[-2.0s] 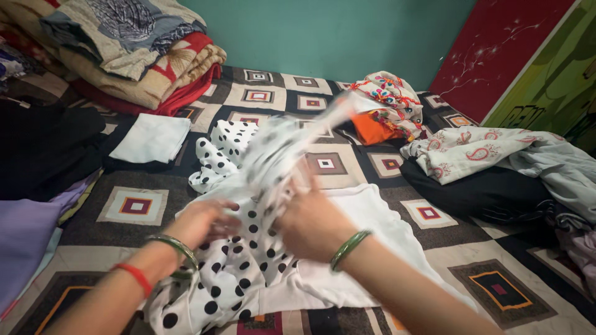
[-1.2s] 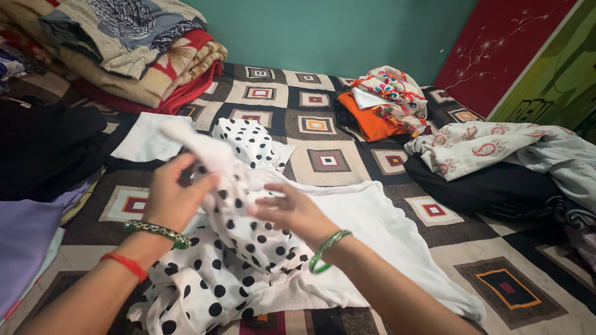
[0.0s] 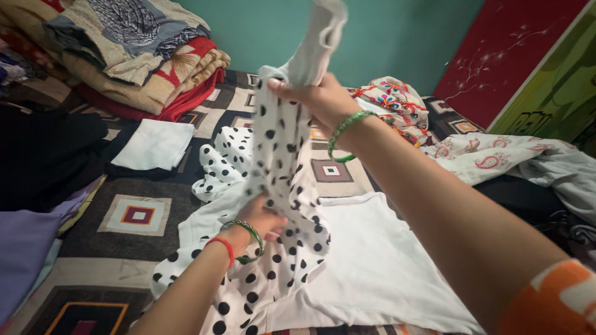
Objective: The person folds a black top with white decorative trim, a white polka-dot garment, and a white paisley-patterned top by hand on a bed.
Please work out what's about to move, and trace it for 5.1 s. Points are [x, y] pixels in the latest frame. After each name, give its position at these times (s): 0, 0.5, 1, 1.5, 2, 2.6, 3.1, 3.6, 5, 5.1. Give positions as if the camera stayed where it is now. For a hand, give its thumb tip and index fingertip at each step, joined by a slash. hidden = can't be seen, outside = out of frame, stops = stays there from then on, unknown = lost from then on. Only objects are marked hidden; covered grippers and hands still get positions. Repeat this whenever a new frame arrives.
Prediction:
white polka-dot garment: [289, 237] [283, 235] [283, 232] [286, 234] [291, 236] [295, 245] [289, 241] [280, 224] [283, 209] [284, 217]
left hand: [288, 222]/[285, 207] [228, 175]/[235, 176] [217, 190]/[200, 169] [238, 211]/[237, 201] [247, 297]/[255, 272] [272, 225]/[259, 201] [271, 240]/[255, 210] [274, 202]/[261, 191] [263, 194]/[256, 183] [253, 201]/[252, 192]
right hand: [276, 86]/[282, 75] [271, 204]/[267, 182] [272, 300]/[249, 269] [258, 250]/[272, 234] [317, 302]/[303, 260] [310, 267]/[312, 244] [272, 201]/[271, 186] [278, 168]/[299, 164] [255, 99]/[243, 100] [248, 112]/[237, 114]

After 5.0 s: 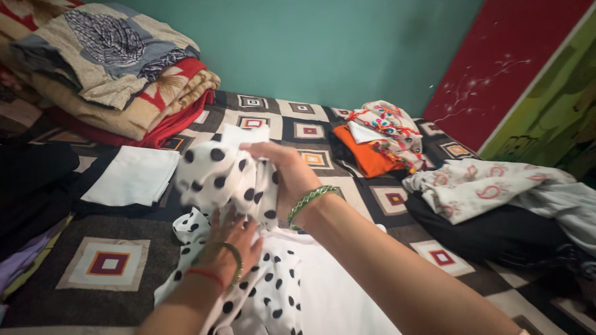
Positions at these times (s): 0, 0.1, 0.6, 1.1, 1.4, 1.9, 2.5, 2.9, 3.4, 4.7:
white polka-dot garment: [284, 265] [286, 276] [299, 327] [285, 317] [284, 328] [285, 331] [285, 324] [292, 322] [304, 319] [286, 311]
left hand: [259, 242]/[251, 227] [248, 250]/[246, 238] [184, 284]/[176, 224] outside/[221, 292] [186, 276]/[189, 240] [204, 254]/[186, 250] outside outside [264, 314]/[237, 264] outside
right hand: [256, 147]/[240, 146] [249, 165]/[235, 165] outside/[219, 333] outside outside/[248, 325] [324, 264]/[301, 264] [265, 235]/[258, 212] [243, 257]/[259, 239] [219, 327]/[220, 268] [409, 275]/[416, 264]

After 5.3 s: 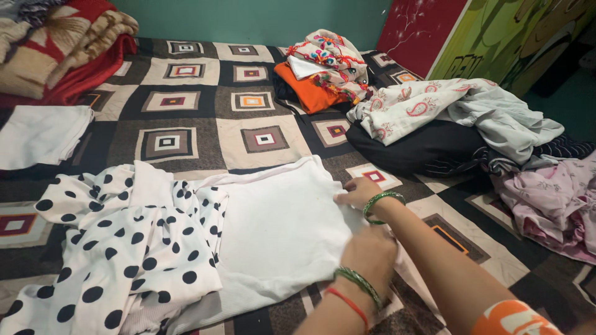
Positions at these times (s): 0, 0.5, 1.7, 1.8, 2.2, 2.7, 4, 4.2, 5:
white polka-dot garment: [214, 242] [216, 246] [126, 265] [126, 264] [156, 246] [164, 249] [142, 238] [130, 219] [147, 260]
left hand: [384, 253]/[381, 244] [381, 242]/[367, 231] [61, 299]/[45, 313] [62, 317]/[43, 318] [101, 256]/[79, 223] [117, 283]/[82, 249] [111, 309]/[126, 236] [90, 231]/[106, 169] [28, 243]/[14, 261]
right hand: [336, 198]/[346, 189] [329, 179]/[332, 184] [51, 223]/[75, 172] [68, 204]/[75, 167] [102, 222]/[113, 188] [102, 237]/[114, 200] [202, 213]/[201, 216] [208, 124]/[196, 132] [231, 188]/[249, 182]

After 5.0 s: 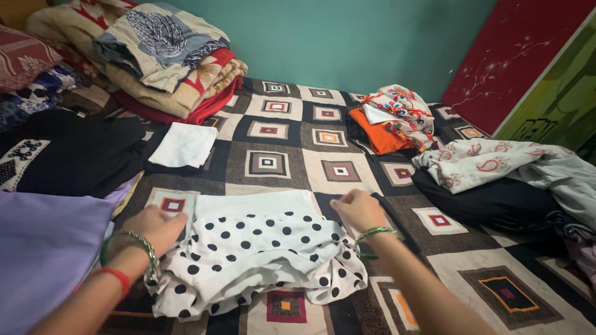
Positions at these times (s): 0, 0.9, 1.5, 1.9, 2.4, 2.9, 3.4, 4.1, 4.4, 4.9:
white polka-dot garment: [259, 249] [259, 242] [261, 243] [263, 249] [264, 243] [261, 248] [258, 244] [241, 235] [169, 199] [31, 123]
left hand: [188, 218]/[171, 230] [203, 227]/[207, 226] [210, 239]/[216, 235] [216, 274]/[201, 261] [242, 250]/[240, 217] [208, 231]/[179, 240] [208, 228]/[193, 254] [187, 234]/[175, 249] [100, 200]/[88, 218] outside
right hand: [330, 205]/[341, 203] [329, 214]/[322, 206] [318, 231]/[313, 219] [326, 260]/[330, 241] [274, 236]/[275, 209] [308, 221]/[333, 219] [298, 225]/[322, 229] [285, 213]/[308, 206] [220, 172]/[242, 165] [94, 91]/[102, 71]

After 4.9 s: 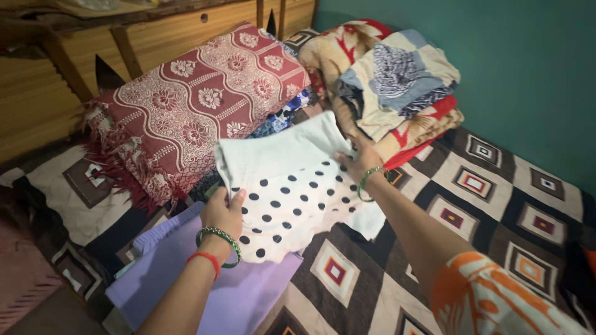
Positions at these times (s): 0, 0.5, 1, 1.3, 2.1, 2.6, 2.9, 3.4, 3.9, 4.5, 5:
white polka-dot garment: [287, 188] [268, 177] [268, 176] [275, 168] [267, 171] [274, 176] [280, 179] hidden hidden hidden hidden
left hand: [244, 193]/[233, 201] [237, 188]/[230, 200] [240, 191]/[225, 201] [271, 179]/[255, 150] [273, 194]/[261, 171] [271, 197]/[262, 171] [312, 215]/[304, 180] outside outside outside outside
right hand: [334, 158]/[349, 137] [301, 147]/[316, 136] [299, 147]/[308, 128] [268, 158]/[281, 140] [266, 167]/[276, 149] [316, 201]/[319, 179] [420, 258]/[425, 235] outside outside outside outside

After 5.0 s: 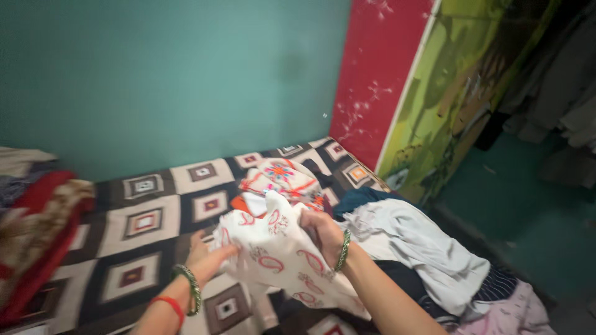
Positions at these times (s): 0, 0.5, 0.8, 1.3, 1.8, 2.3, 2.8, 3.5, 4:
white paisley-patterned top: [279, 253] [175, 239] [95, 231] [99, 176] [71, 184] [57, 199] [154, 230] [94, 236] [152, 240]
left hand: [236, 247]/[212, 235] [33, 192]/[45, 202] outside unknown
right hand: [300, 229]/[301, 229] [109, 218]/[151, 177] outside outside [37, 142]/[79, 129] [37, 129]/[78, 153] outside [10, 176]/[30, 177] [191, 190]/[198, 175]

